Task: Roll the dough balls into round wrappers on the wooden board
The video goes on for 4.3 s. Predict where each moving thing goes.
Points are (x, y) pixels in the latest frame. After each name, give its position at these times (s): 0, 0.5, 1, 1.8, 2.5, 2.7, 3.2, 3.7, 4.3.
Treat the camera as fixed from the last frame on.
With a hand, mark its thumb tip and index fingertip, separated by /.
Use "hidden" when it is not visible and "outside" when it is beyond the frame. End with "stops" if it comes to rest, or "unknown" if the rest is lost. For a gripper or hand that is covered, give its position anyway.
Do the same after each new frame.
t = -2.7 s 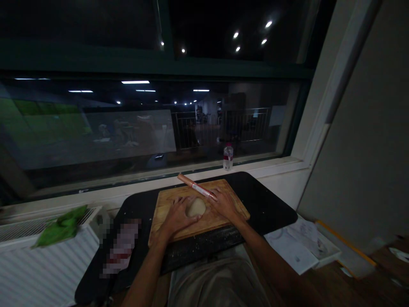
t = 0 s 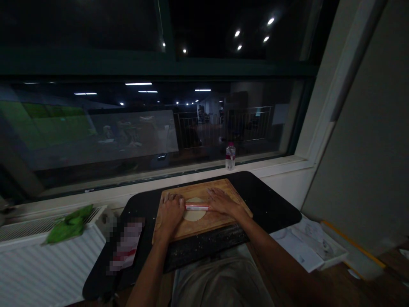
wooden rolling pin with red and white label: (194, 206) (195, 210) (194, 213) (195, 207) (192, 211) (192, 215) (192, 219) (191, 212) (192, 212)
left hand: (183, 201)/(184, 200) (182, 200)/(182, 201) (181, 199)/(182, 200) (182, 198)/(181, 201) (180, 206)/(181, 204) (180, 209)/(179, 204) (179, 217)/(180, 211) (178, 210)/(177, 204) (190, 219)/(182, 203)
right hand: (206, 201)/(203, 195) (206, 207)/(209, 196) (204, 215)/(206, 202) (207, 197)/(208, 190) (209, 202)/(207, 193) (208, 205)/(206, 194) (209, 211)/(206, 201) (205, 199)/(203, 192) (198, 220)/(197, 195)

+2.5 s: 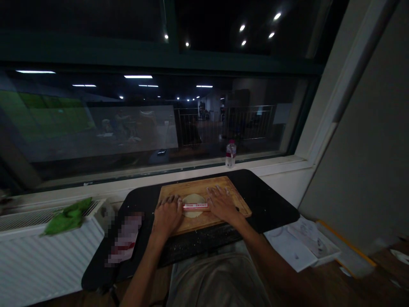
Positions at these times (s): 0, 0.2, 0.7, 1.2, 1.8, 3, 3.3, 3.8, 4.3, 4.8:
wooden rolling pin with red and white label: (191, 207) (191, 211) (191, 215) (191, 208) (191, 209) (192, 209) (192, 212) (191, 218) (192, 211) (192, 208)
left hand: (180, 202)/(180, 200) (179, 205)/(179, 200) (178, 213)/(179, 207) (178, 206)/(177, 200) (189, 215)/(181, 200) (193, 214)/(182, 198) (183, 210)/(185, 201) (182, 220)/(185, 209) (182, 209)/(183, 200) (190, 216)/(189, 201)
right hand: (208, 199)/(207, 190) (208, 202)/(206, 191) (208, 208)/(205, 198) (204, 196)/(202, 189) (197, 216)/(197, 192) (198, 216)/(198, 195) (200, 210)/(199, 197) (204, 213)/(201, 203) (201, 203)/(198, 194) (197, 215)/(195, 194)

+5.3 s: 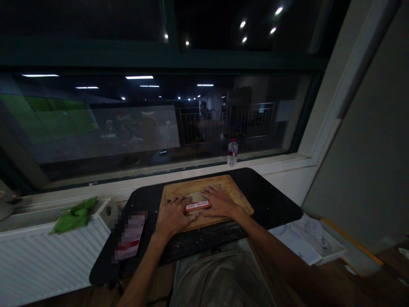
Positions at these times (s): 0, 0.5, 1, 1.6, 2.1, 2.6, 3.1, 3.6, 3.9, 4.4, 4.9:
wooden rolling pin with red and white label: (196, 206) (196, 205) (197, 206) (196, 214) (196, 207) (196, 206) (195, 209) (193, 213) (195, 206) (195, 202) (196, 203)
left hand: (196, 211)/(191, 200) (198, 210)/(188, 196) (186, 203)/(188, 196) (187, 215)/(187, 203) (187, 203)/(189, 195) (186, 200)/(187, 194) (184, 197)/(187, 191) (182, 203)/(184, 194) (185, 195)/(185, 190) stops
right hand: (200, 214)/(199, 193) (201, 211)/(198, 193) (205, 197)/(202, 191) (208, 209)/(205, 199) (205, 196)/(202, 190) (204, 196)/(203, 191) (205, 206)/(205, 200) (203, 211)/(203, 200) (204, 197)/(203, 189) (198, 187)/(195, 183) (200, 188)/(198, 184)

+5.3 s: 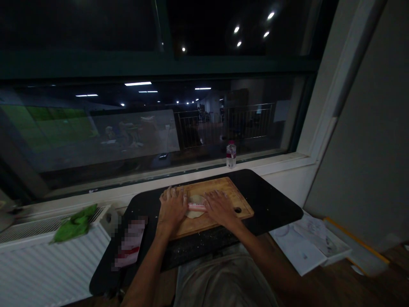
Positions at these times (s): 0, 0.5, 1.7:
left hand: (185, 196)/(182, 188) (181, 193)/(179, 189) (183, 203)/(187, 195)
right hand: (204, 201)/(203, 193) (205, 199)/(202, 191) (204, 192)/(204, 183)

